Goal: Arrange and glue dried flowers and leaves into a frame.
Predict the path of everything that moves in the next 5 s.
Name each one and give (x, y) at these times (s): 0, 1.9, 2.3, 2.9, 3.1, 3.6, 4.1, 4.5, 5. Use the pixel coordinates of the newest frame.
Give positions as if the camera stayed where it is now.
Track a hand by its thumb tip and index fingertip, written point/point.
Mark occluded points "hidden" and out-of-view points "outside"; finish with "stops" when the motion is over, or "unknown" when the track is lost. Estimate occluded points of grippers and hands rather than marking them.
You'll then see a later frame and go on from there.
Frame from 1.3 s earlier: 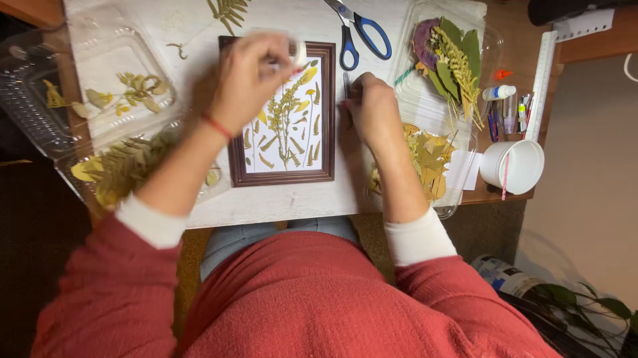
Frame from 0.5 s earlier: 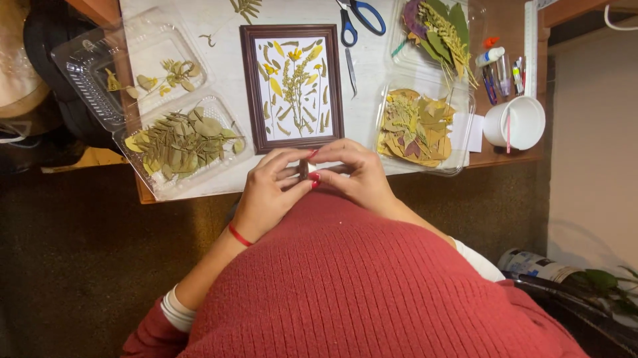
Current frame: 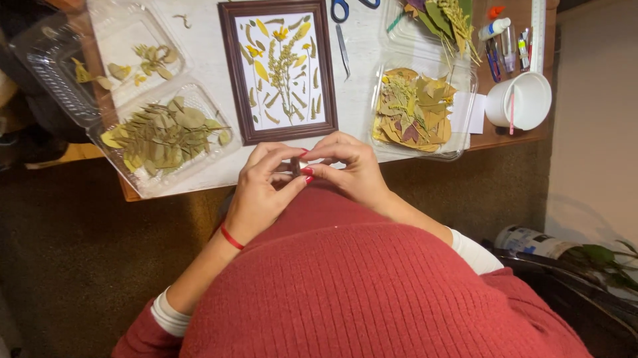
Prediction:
white tape roll: (299, 167) (276, 151) (277, 154) (309, 161) (309, 164) (315, 168) stops
blue and black scissors: (344, 5) hidden hidden (389, 147) (383, 153) (375, 158) (372, 159) stops
left hand: (305, 179)/(304, 153) (284, 164)/(276, 142) (287, 166)/(277, 145) (314, 176)/(315, 152) (313, 178)/(315, 154) (321, 182)/(322, 158) stops

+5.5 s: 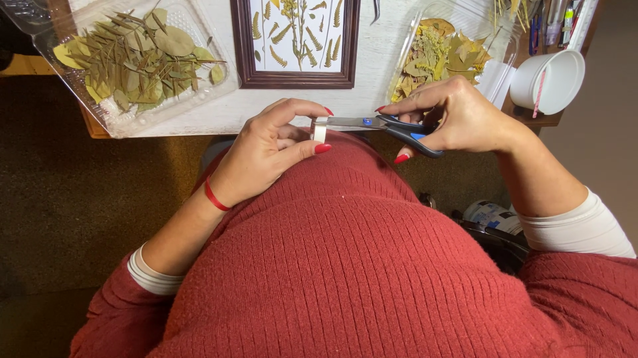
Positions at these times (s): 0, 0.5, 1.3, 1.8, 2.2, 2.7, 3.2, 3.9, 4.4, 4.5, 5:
white tape roll: (319, 129) (318, 129) (287, 24) outside outside outside hidden hidden hidden hidden hidden
blue and black scissors: (383, 123) (381, 123) (441, 11) outside outside outside stops
left hand: (322, 147)/(330, 119) (321, 147)/(329, 118) (290, 46)/outside outside outside outside outside outside outside outside outside
right hand: (407, 146)/(385, 110) (406, 146)/(386, 109) (440, 55)/(433, 3) outside outside outside outside outside outside outside outside

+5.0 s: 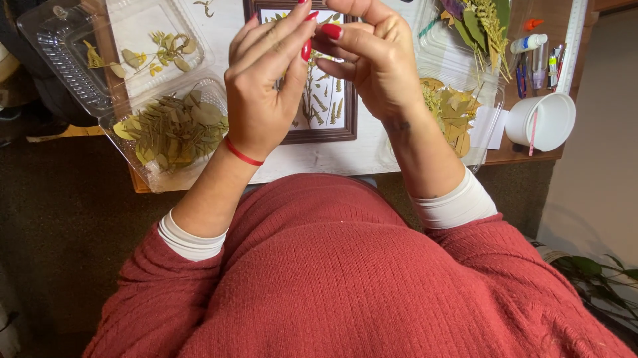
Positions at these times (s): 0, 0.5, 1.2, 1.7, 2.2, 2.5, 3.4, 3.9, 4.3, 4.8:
metal tweezers: (368, 59) (368, 59) (368, 59) (368, 59) (368, 59) (367, 45) (433, 47) (413, 52) (407, 56) (406, 62)
left hand: (299, 52)/(310, 18) (305, 61)/(316, 33) (302, 60)/(312, 26) (285, 85)/(290, 48) (286, 111)/(294, 70) (295, 113)/(306, 71) (308, 115)/(325, 71) (311, 120)/(326, 78) (311, 122)/(324, 79) (308, 128)/(323, 80)

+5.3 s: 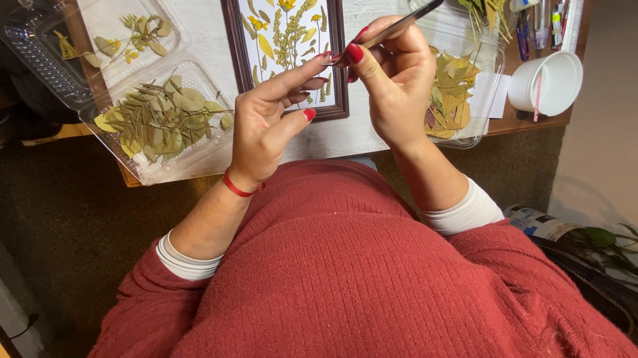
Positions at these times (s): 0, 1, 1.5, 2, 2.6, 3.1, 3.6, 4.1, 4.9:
metal tweezers: (389, 31) (409, 13) (403, 6) (399, 6) (392, 1) (377, 0) (369, 4) (365, 6) outside
small piece of tape: (326, 63) (359, 38) (359, 37) (356, 38) (354, 32) (345, 36) (339, 39) (335, 40) (336, 30)
left hand: (306, 115)/(317, 62) (296, 47)/(294, 43) (313, 25)/(302, 3) (314, 30)/(305, 1) (307, 66)/(302, 71) (298, 72)/(292, 76) (297, 71)/(293, 75) stops
right hand: (354, 51)/(365, 36) (382, 29)/(390, 23) (379, 24)/(386, 19) (374, 25)/(380, 20) (373, 19)/(379, 13) (361, 22)/(367, 14) (356, 25)/(361, 15) (353, 25)/(357, 17) (352, 17)/(354, 8)

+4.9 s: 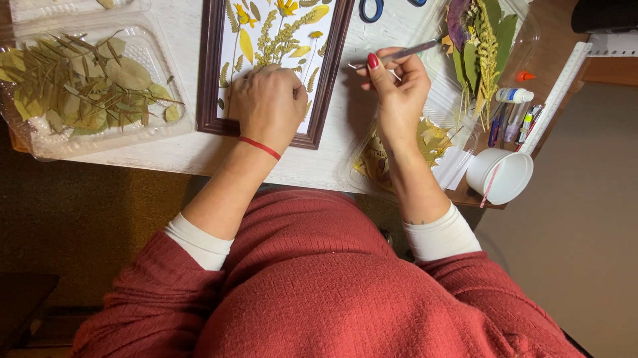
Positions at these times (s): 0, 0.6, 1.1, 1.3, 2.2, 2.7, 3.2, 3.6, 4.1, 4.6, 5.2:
metal tweezers: (401, 55) (370, 33) (370, 32) (369, 31) (365, 33) (373, 36) (390, 33) (381, 35) stops
small piece of tape: (352, 66) (327, 41) (324, 38) (324, 39) hidden hidden hidden hidden hidden hidden hidden
small dried yellow flower on a thin stem: (311, 58) (310, 60) (311, 58) (312, 59) (316, 59) (319, 60) (321, 65) (323, 70) (328, 72) (334, 82) (333, 85)
left hand: (297, 86)/(295, 94) (301, 88)/(297, 93) (304, 89)/(300, 94) (305, 89)/(301, 94) (309, 91)/(305, 96) (309, 91)/(305, 97) (312, 92)/(306, 99) (312, 94)/(307, 99) (316, 93)/(306, 100) (319, 102)/(312, 94) (316, 149)/(315, 127)
right hand: (373, 61)/(378, 53) (352, 37)/(355, 32) (349, 35)/(354, 29) (347, 35)/(352, 29) (345, 39)/(351, 31) (356, 40)/(364, 33) (381, 43)/(409, 26) (365, 61)/(368, 60) (326, 76)/(330, 77) (346, 68)/(347, 70) (345, 66)/(346, 68)

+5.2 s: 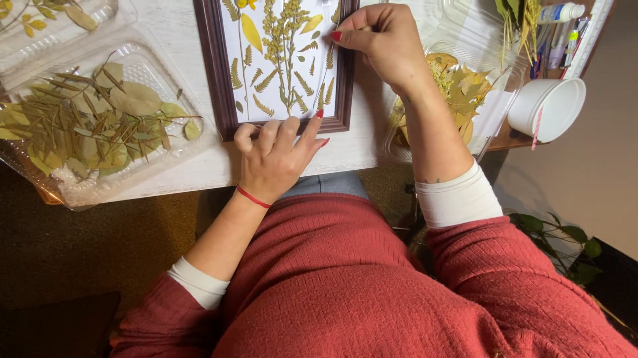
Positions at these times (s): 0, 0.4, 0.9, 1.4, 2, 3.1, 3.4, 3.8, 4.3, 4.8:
left hand: (320, 140)/(315, 118) (312, 136)/(306, 118) (317, 138)/(309, 116) (320, 141)/(307, 116) (318, 141)/(306, 116) (317, 141)/(304, 119) stops
right hand: (337, 34)/(339, 37) (334, 39)/(335, 38) (331, 43)/(332, 42) (329, 41)/(334, 42) (327, 40)/(333, 43) (352, 25)/(363, 25) (351, 43)/(345, 39) (342, 44)/(321, 14) (338, 41)/(323, 23) (350, 54)/(332, 27)

